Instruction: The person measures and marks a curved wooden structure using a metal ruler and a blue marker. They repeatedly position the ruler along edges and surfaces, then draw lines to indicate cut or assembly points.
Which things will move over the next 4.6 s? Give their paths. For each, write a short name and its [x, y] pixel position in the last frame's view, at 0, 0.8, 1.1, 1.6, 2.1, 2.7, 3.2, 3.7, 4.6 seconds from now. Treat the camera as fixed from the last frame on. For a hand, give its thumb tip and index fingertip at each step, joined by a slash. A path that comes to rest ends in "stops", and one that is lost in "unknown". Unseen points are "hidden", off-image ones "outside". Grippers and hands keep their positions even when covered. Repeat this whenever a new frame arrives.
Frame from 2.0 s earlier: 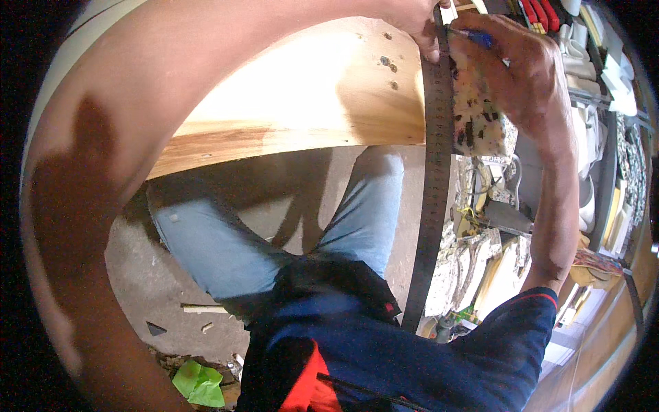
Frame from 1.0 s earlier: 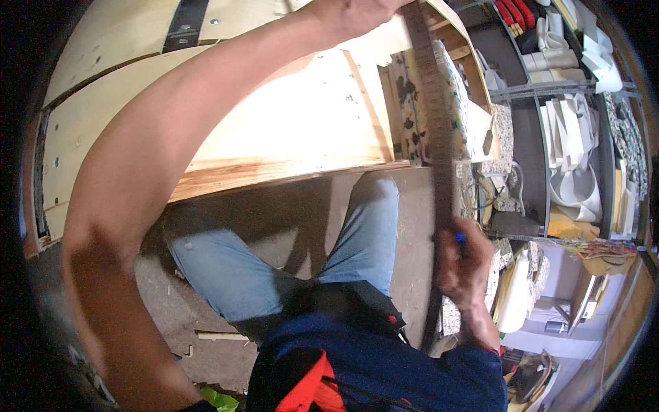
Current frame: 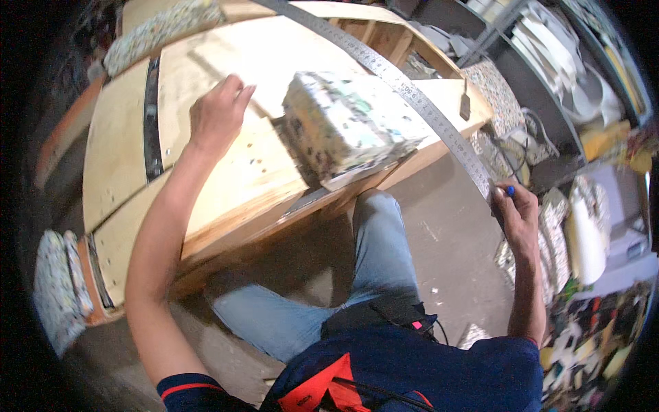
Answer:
long metal ruler: [409, 93] [326, 36] [286, 72] [258, 81] [253, 87] [313, 88] [302, 84] [300, 89] [248, 124]
blue marker: [506, 190] [419, 67] [340, 60] [382, 65] [380, 80] [377, 99] [380, 102] [376, 111] [387, 112]
left hand: [253, 89]/[238, 94] [171, 191]/[161, 172] [166, 183]/[157, 173] [167, 169]/[171, 182] [180, 177]/[179, 189] [190, 207]/[182, 207] [199, 201]/[190, 201] [189, 207]/[183, 207] [219, 208]/[210, 199]
right hand: [497, 192]/[491, 193] [405, 79]/[418, 76] [331, 72]/[339, 67] [377, 70]/[379, 65] [383, 96]/[378, 89] [369, 102]/[382, 96] [370, 105]/[384, 95] [373, 115]/[377, 103] [386, 120]/[389, 113]

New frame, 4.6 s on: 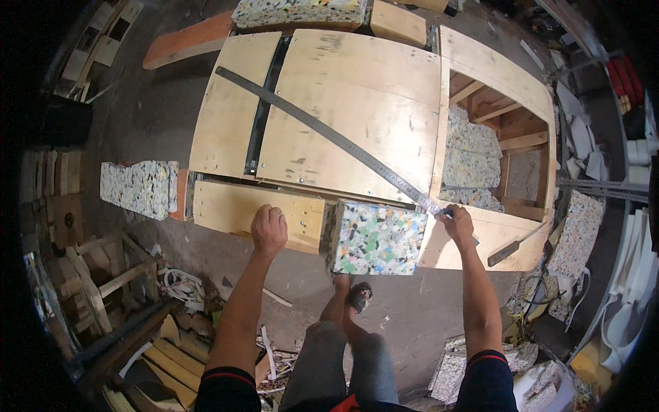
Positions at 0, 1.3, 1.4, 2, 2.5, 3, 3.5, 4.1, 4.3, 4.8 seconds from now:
long metal ruler: [345, 144] [162, 33] outside outside outside outside outside outside stops
blue marker: [445, 211] [352, 183] [324, 173] [293, 213] [298, 159] [328, 44] [339, 34] [339, 32] [345, 39] [369, 42]
left hand: [282, 217]/[279, 211] [170, 38]/[166, 42] outside outside outside outside outside outside stops
right hand: [437, 218]/[447, 211] [343, 179]/[370, 149] [318, 176]/[332, 150] [285, 212]/[294, 201] [292, 154]/[300, 150] [326, 39]/[337, 41] [338, 32]/[349, 35] [338, 32]/[350, 33] [347, 36]/[353, 36] [369, 35]/[366, 32]

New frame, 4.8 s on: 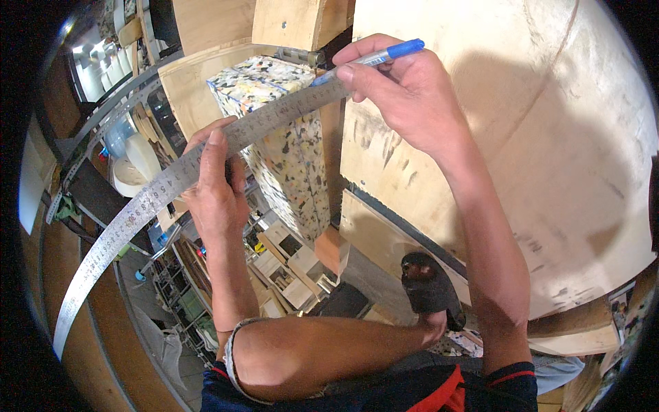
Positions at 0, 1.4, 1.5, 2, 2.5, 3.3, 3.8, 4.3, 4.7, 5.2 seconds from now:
long metal ruler: [173, 180] [167, 191] [167, 192] [168, 191] [169, 190] [168, 194] [169, 196] [174, 194] [195, 268] [214, 330]
blue marker: [369, 62] [351, 47] [347, 47] [346, 50] [352, 47] [344, 52] [349, 48] [371, 39] [424, 123] [497, 221]
left hand: [214, 129]/[228, 119] [219, 131]/[235, 126] [220, 131]/[234, 124] [220, 130]/[233, 123] [220, 130]/[235, 124] [221, 132]/[236, 126] [222, 129]/[237, 124] [229, 131]/[244, 125] [231, 223]/[244, 211] [280, 284]/[287, 279]
right hand: [344, 67]/[338, 68] [330, 56]/[327, 59] [326, 53]/[326, 59] [326, 56]/[325, 63] [327, 55]/[327, 63] [324, 60]/[325, 63] [326, 55]/[327, 61] [351, 37]/[347, 47] [405, 120]/[401, 115] [488, 218]/[482, 213]

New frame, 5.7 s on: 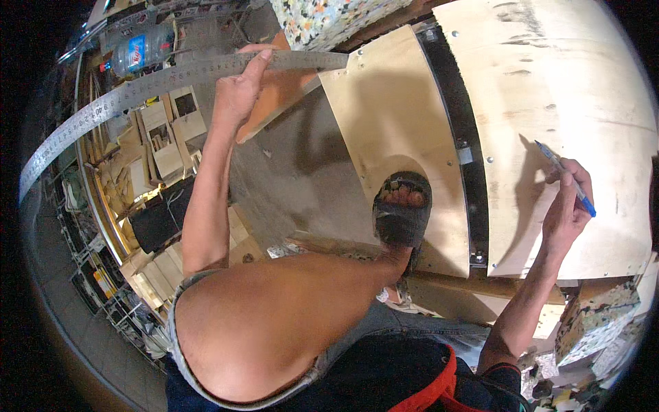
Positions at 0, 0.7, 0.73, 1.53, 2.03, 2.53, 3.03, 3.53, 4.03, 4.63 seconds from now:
long metal ruler: [160, 82] [176, 83] [177, 83] [186, 80] [190, 77] stops
blue marker: [565, 178] [479, 130] [471, 127] [430, 103] [381, 74] [368, 67] [359, 63] [368, 59] [351, 59] [345, 60]
left hand: [266, 53]/[269, 57] [256, 55]/[264, 54] stops
right hand: [566, 173]/[562, 161] [477, 127]/[473, 119] [464, 122]/[460, 114] [417, 96]/[413, 91] [370, 71]/[368, 66] [360, 63]/[359, 61] [354, 61]/[355, 58] [362, 57]/[362, 54] [350, 60]/[348, 55] [342, 63]/[340, 57]

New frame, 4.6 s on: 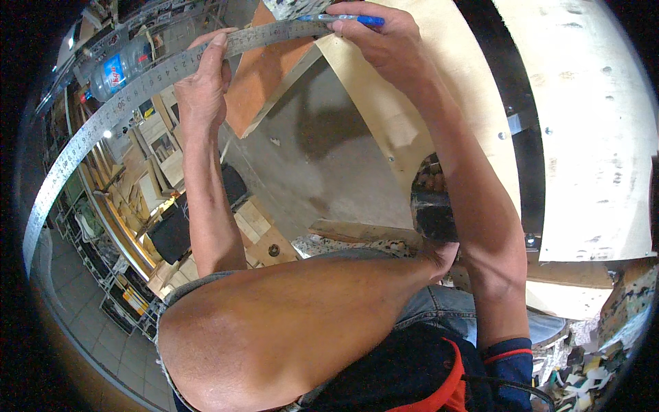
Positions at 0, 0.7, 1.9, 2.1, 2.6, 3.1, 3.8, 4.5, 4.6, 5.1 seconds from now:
long metal ruler: [151, 81] [152, 82] [151, 88] [143, 102] [154, 97] [140, 106] [111, 128] [208, 278] [251, 274] [345, 262]
blue marker: [342, 19] [351, 16] [346, 19] [384, 34] [411, 58] [581, 94] [607, 118] [614, 97] [634, 100] outside
left hand: [220, 37]/[231, 32] [221, 38]/[233, 33] [222, 41]/[231, 41] [224, 42]/[228, 46] [227, 47]/[234, 48] [226, 43]/[230, 47] [220, 42]/[229, 54] [244, 286]/[263, 292] [279, 290]/[294, 300] [382, 301]/[389, 306]
right hand: [339, 23]/[334, 17] [349, 15]/[340, 10] [346, 23]/[339, 14] [374, 32]/[367, 24] [406, 63]/[398, 48] [576, 90]/[574, 77] [604, 111]/[603, 101] [611, 89]/[605, 80] [615, 84]/[610, 76] outside

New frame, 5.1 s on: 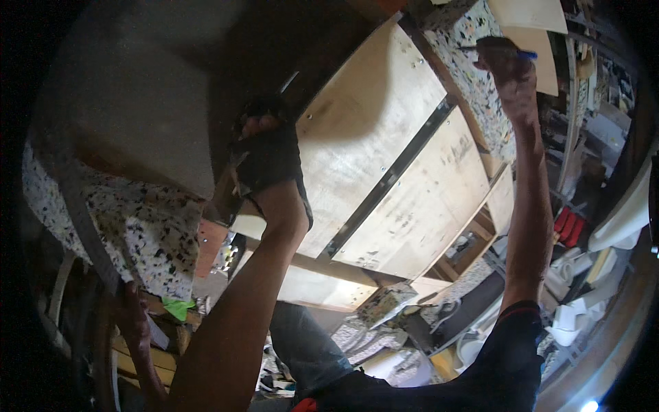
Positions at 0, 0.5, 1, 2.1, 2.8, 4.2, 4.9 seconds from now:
long metal ruler: [77, 211] [88, 256] [91, 261] [97, 270] [46, 222] [600, 248] hidden
blue marker: [501, 51] outside [463, 1] [469, 4] [488, 119] [348, 319] [330, 310]
left hand: [126, 292]/[134, 302] [146, 313]/[155, 327] [145, 314]/[154, 328] [145, 320]/[157, 332] [103, 287]/[121, 301] [453, 261]/[447, 242] [480, 23]/[437, 14]
right hand: [477, 54]/[473, 47] [456, 17]/[445, 11] [448, 16]/[447, 13] [450, 13]/[451, 16] [469, 110]/[462, 106] [349, 314]/[346, 313] [330, 303]/[326, 303]

